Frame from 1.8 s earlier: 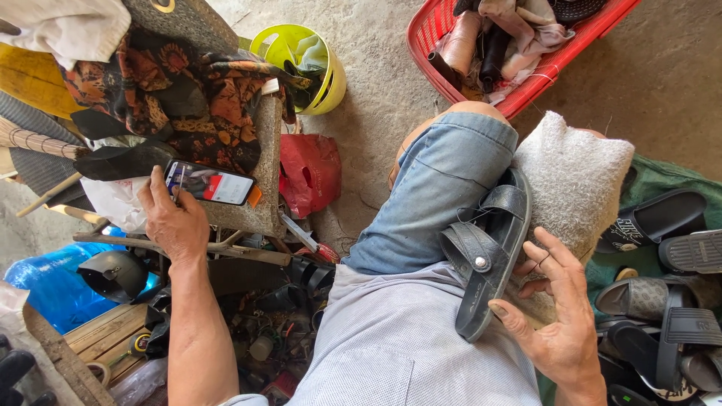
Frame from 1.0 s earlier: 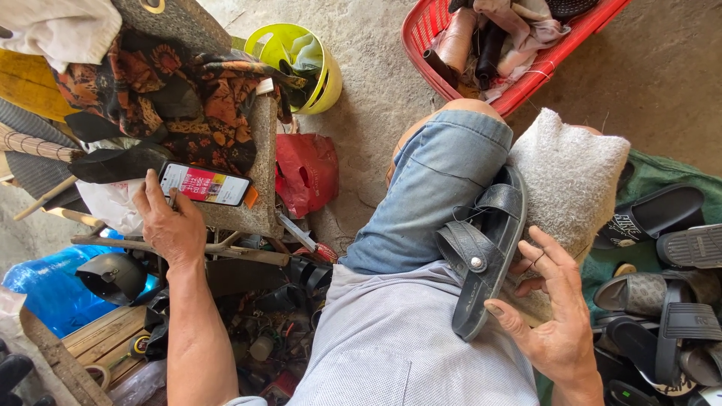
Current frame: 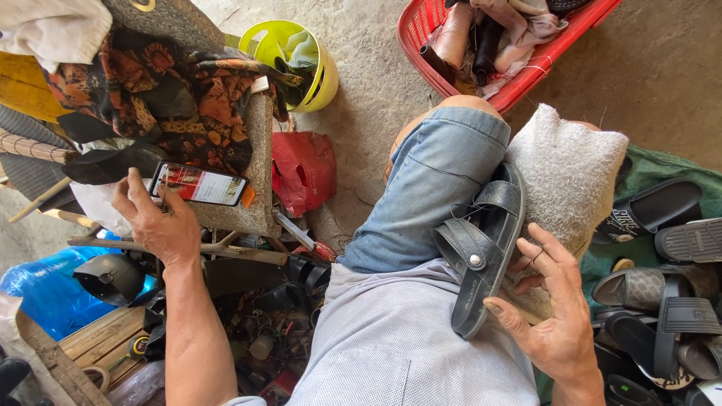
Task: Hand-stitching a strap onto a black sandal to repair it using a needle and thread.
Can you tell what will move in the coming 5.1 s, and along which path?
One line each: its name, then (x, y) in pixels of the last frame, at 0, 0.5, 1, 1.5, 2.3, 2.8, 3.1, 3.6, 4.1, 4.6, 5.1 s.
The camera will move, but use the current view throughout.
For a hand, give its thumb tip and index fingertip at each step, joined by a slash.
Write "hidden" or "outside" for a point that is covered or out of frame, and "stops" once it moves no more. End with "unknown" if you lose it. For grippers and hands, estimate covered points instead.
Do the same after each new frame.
black ALDO sandal: (487, 250) (490, 246) (495, 241) (498, 244) (497, 252) (503, 246) (502, 252) (496, 246) stops
stitching awl needle: hidden (350, 167) (481, 183) (477, 194) (513, 185) (483, 198) (543, 227) (526, 223) (506, 230) (505, 214) (453, 188)
left hand: (161, 188)/(133, 170) (345, 170)/(345, 149) (465, 191)/(491, 160) (466, 214)/(455, 217) (521, 198)/(508, 166) (491, 216)/(493, 198) (513, 215)/(506, 219) (497, 234)/(484, 230) (478, 210)/(465, 220) (480, 202)/(473, 208) (463, 202)/(468, 199)
right hand: (494, 304)/(524, 245) (486, 312)/(532, 245) (542, 245)/(553, 214) (485, 264)/(540, 206) (487, 268)/(546, 214) (484, 272)/(549, 213) (486, 276)/(549, 220) (482, 271)/(542, 213) (481, 271)/(537, 216) stops

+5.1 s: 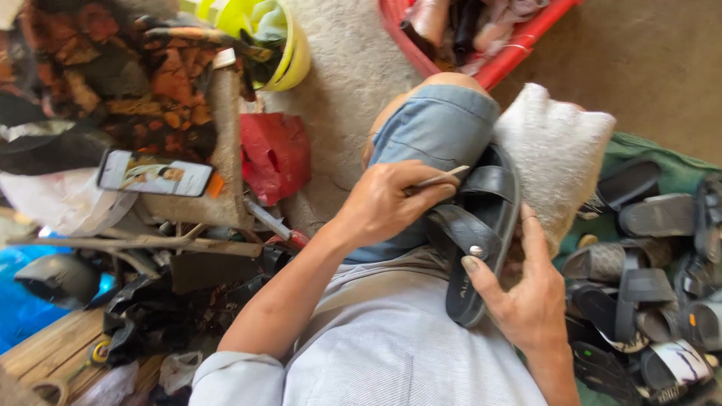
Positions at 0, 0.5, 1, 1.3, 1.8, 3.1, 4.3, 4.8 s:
black ALDO sandal: (482, 233) (482, 235) (486, 236) (485, 236) (492, 236) (475, 236) (477, 185) (465, 213)
stitching awl needle: (441, 177) (465, 270) (451, 205) (438, 179) hidden (421, 202) (443, 185) (284, 167)
black thread: hidden (449, 175) (445, 182) (465, 188) hidden hidden hidden hidden
left hand: (453, 192)/(456, 188) (469, 249)/(441, 259) (456, 201)/(453, 209) (453, 184)/(455, 170) (449, 223)/(443, 230) (414, 196)/(432, 157) (435, 193)/(457, 183) unknown
right hand: (469, 262)/(521, 202) (463, 264)/(519, 201) (471, 263)/(523, 203) (474, 262)/(523, 204) (479, 263)/(528, 204) (608, 266)/(619, 268) (496, 201)/(518, 210) unknown

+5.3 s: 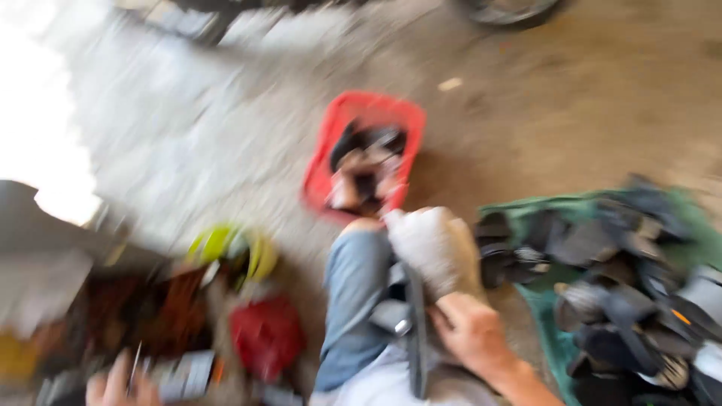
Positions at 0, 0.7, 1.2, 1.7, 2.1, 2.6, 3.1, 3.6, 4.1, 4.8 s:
left hand: (134, 371)/(128, 352) outside/(111, 396) (128, 405)/(109, 393) (155, 387)/(109, 389) (164, 387)/(107, 389) (166, 389)/(154, 402) (210, 370)/(208, 403) (210, 377)/outside (207, 384)/outside (161, 385)/(104, 404)
right hand: (432, 313)/(443, 318) (427, 354)/(417, 327) (424, 359)/(421, 326) (418, 363)/(430, 316) (418, 362)/(433, 314) (418, 363)/(431, 312) (419, 363)/(433, 312) stops

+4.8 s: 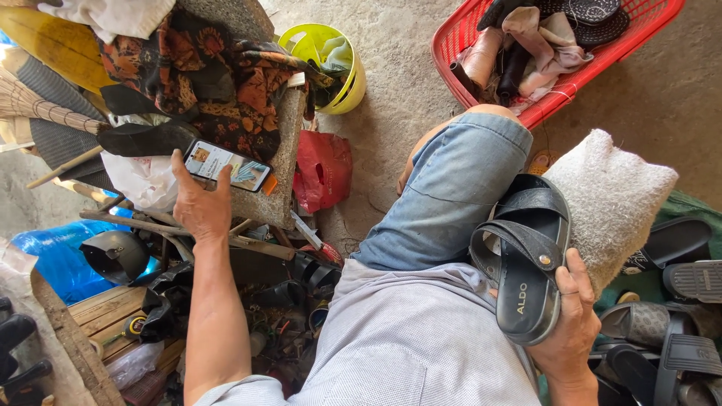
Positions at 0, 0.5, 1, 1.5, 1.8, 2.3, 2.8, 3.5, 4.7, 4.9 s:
black ALDO sandal: (526, 258) (525, 258) (526, 259) (525, 258) (525, 258) (524, 257) (525, 257) (525, 257) (530, 257) (562, 270)
left hand: (228, 166)/(176, 154) (191, 165)/(174, 155) (201, 166)/(173, 156) (199, 169)/(171, 159) (222, 172)/(170, 159) (192, 171)/(172, 159) (214, 169)/(173, 155) (218, 171)/(174, 155) (226, 168)/(207, 158) (331, 180)/(335, 165)
right hand: (494, 297)/(563, 273) (493, 296)/(562, 272) (494, 297)/(563, 272) (493, 295)/(562, 272) (493, 295)/(563, 272) (495, 293)/(562, 271) (496, 293)/(563, 271) (495, 293)/(565, 270) (505, 292)/(570, 269) (528, 311)/(615, 288)

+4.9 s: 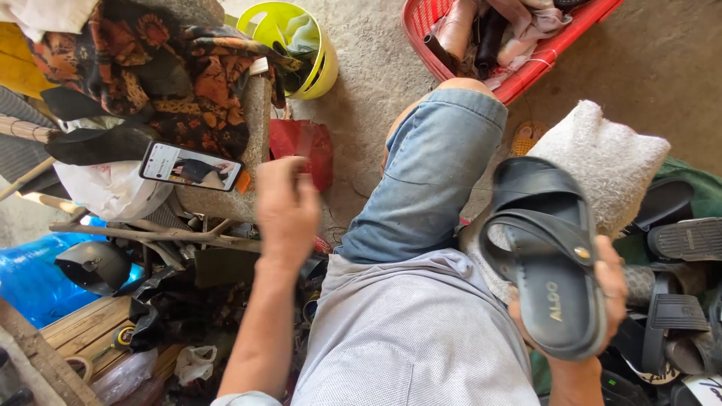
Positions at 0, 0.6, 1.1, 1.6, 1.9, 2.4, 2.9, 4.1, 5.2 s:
black ALDO sandal: (546, 255) (592, 258) (622, 256) (615, 256) (603, 250) (605, 241) (576, 232) (612, 245) (503, 236)
stitching awl needle: hidden (532, 198) (547, 186) (577, 206) (578, 200) (581, 190) (523, 187) hidden hidden
left hand: (301, 178)/(304, 161) (480, 224)/(509, 202) (491, 208)/(527, 186) (527, 218)/(560, 201) (527, 213)/(563, 196) (529, 204)/(565, 186) (473, 188)/(520, 180) (514, 176)/(552, 182) (485, 204)/(494, 205)
right hand: (514, 299)/(600, 270) (563, 306)/(657, 270) (600, 320)/(685, 266) (588, 307)/(667, 267) (581, 301)/(645, 262) (585, 297)/(656, 256) (535, 280)/(562, 230) (574, 267)/(571, 223) (588, 231)/(603, 211)

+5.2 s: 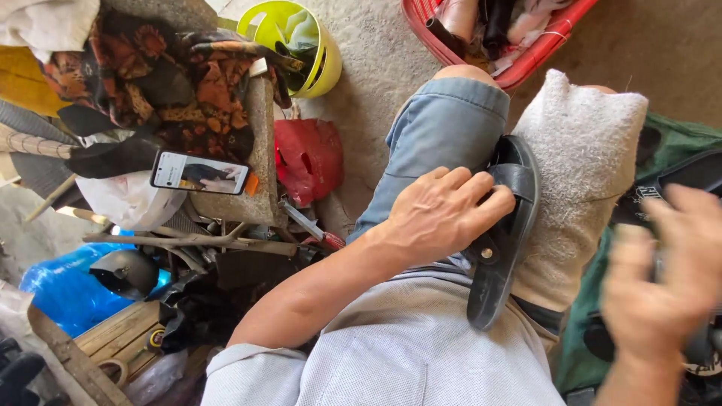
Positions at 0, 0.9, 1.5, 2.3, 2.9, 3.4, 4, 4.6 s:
black ALDO sandal: (503, 231) (497, 221) (495, 213) (485, 212) (487, 209) (487, 209) (502, 227) (510, 230)
stitching awl needle: hidden hidden hidden hidden (372, 192) (425, 183) (463, 236) (496, 213)
black thread: hidden hidden (537, 202) (534, 199) (433, 178) (469, 175) (440, 175) hidden
left hand: (486, 198)/(494, 198) (488, 200)/(489, 195) (490, 201)/(491, 192) (493, 203)/(468, 188) (399, 206)/(351, 201) (440, 194)/(412, 202) (468, 218)/(428, 233) (486, 210)/(487, 205)
right hand: (602, 220)/(618, 196) (623, 277)/(608, 269) (541, 217)/(546, 195) (557, 218)/(564, 179) (533, 211)/(530, 187) (579, 280)/(552, 279) (486, 252)/(538, 210) (501, 257)/(543, 222)

